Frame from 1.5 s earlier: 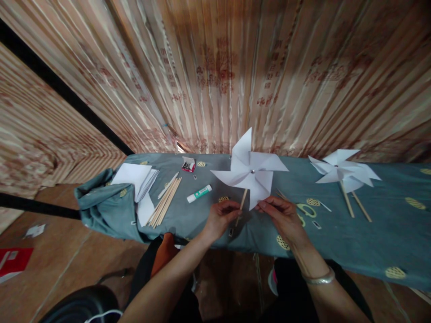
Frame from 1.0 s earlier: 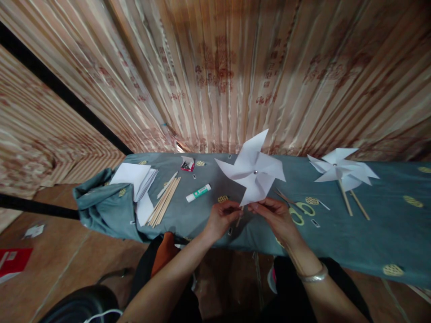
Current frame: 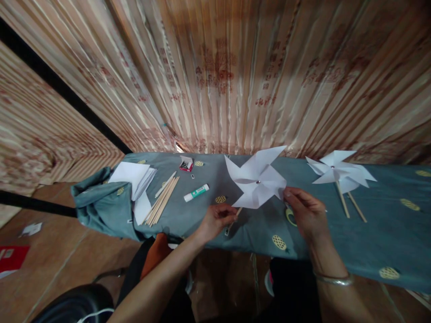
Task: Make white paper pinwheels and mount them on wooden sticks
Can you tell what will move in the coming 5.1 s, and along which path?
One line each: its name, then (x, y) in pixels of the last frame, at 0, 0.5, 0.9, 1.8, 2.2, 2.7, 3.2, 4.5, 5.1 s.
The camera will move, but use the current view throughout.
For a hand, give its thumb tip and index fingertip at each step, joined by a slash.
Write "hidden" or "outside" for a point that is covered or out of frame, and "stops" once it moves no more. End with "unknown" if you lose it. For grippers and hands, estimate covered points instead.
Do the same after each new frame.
white paper pinwheel on a wooden stick: (258, 182) (253, 181) (257, 181) (251, 182) (253, 185) (246, 180) (244, 180) (244, 182) (246, 188)
left hand: (242, 219)/(238, 216) (239, 219)/(236, 218) (244, 219)/(240, 216) (241, 226)/(236, 223) (242, 230)/(236, 226) (238, 223)/(234, 220) (238, 222)/(234, 218) (237, 227)/(233, 224) (234, 232)/(231, 228)
right hand: (284, 194)/(284, 191) (269, 203)/(271, 208) (254, 210)/(253, 210) (296, 190)/(293, 185) (277, 195)/(279, 192) (268, 202)/(268, 202) (253, 210)/(253, 208) (288, 192)/(280, 188) (267, 204)/(264, 199)

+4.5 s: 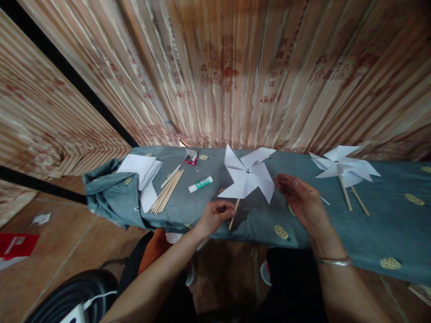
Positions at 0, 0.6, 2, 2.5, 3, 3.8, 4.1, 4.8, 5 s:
right hand: (291, 179)/(282, 177) (270, 191)/(267, 188) (258, 198)/(258, 193) (243, 203)/(243, 206) (280, 190)/(275, 195) (262, 190)/(263, 191) (251, 195)/(254, 196) (234, 203)/(235, 201) (238, 205)/(241, 206)

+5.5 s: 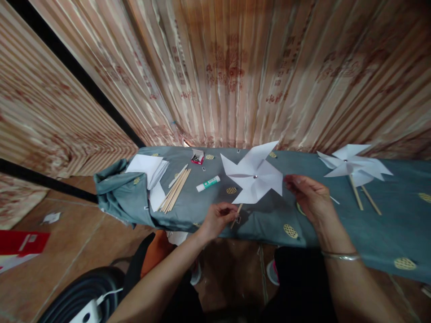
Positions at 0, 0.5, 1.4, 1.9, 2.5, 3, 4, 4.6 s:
white paper pinwheel on a wooden stick: (255, 177) (259, 179) (252, 173) (254, 174) (247, 171) (252, 174) (251, 172) (247, 170)
right hand: (294, 180)/(292, 179) (281, 185)/(282, 184) (261, 194)/(260, 194) (251, 200)/(250, 200) (276, 187)/(274, 187) (276, 187)/(277, 186) (249, 202)/(248, 200) (249, 203)/(252, 210)

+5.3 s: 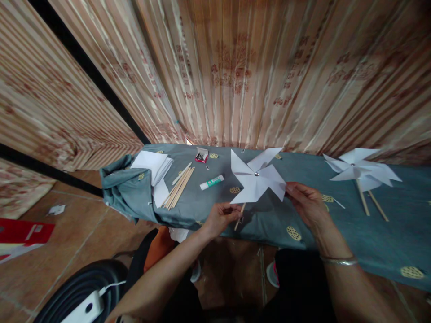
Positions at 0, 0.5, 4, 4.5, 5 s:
white paper pinwheel on a wooden stick: (257, 175) (253, 172) hidden hidden (338, 167)
white paper sheet: (150, 162) (150, 162) (153, 168) (159, 167) (183, 150)
right hand: (287, 188)/(286, 187) (274, 194)/(273, 194) (165, 159)/(168, 160) (165, 159)/(168, 158) (191, 140)/(195, 144)

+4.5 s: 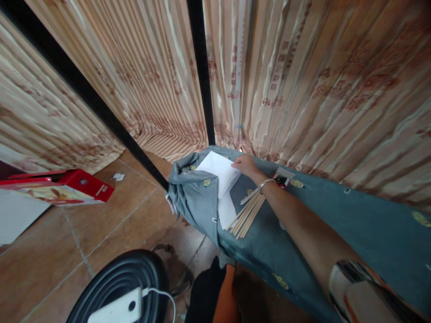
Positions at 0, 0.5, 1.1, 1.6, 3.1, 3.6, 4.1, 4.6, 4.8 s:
white paper sheet: (218, 170) (261, 161) outside (369, 297) (361, 285) (363, 285) (363, 284) (361, 284) (364, 289)
right hand: (231, 164)/(233, 164) (287, 155)/(285, 160) outside/(425, 292) (422, 273)/(404, 256) (406, 300)/(398, 290) (395, 315)/(388, 322) (377, 309)/(388, 320) (395, 319)/outside outside

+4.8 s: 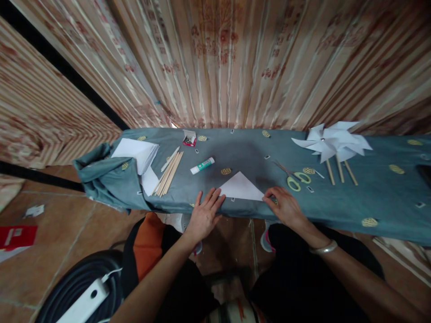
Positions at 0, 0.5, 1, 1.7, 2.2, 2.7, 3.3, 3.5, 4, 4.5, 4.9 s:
white paper sheet: (240, 188) (240, 189) (239, 188) (239, 187) (239, 189) (239, 189) (238, 189) (239, 190) (241, 191) (246, 178) (241, 180)
left hand: (219, 213)/(225, 196) (216, 215)/(224, 197) (216, 215)/(223, 197) (216, 216)/(223, 197) (208, 213)/(214, 196) (207, 214)/(213, 196) (208, 215)/(213, 196) (207, 215)/(213, 196) (207, 216)/(213, 196) (223, 198)/(211, 177) (243, 185)/(215, 167)
right hand: (264, 196)/(265, 200) (274, 199)/(273, 201) (254, 186)/(254, 186) (252, 186)/(251, 183) (249, 193)/(251, 184) (264, 196)/(264, 186) (253, 189)/(254, 187) (254, 188)/(254, 189) (253, 191)/(254, 187) (257, 183)/(260, 177) (252, 185)/(251, 180)

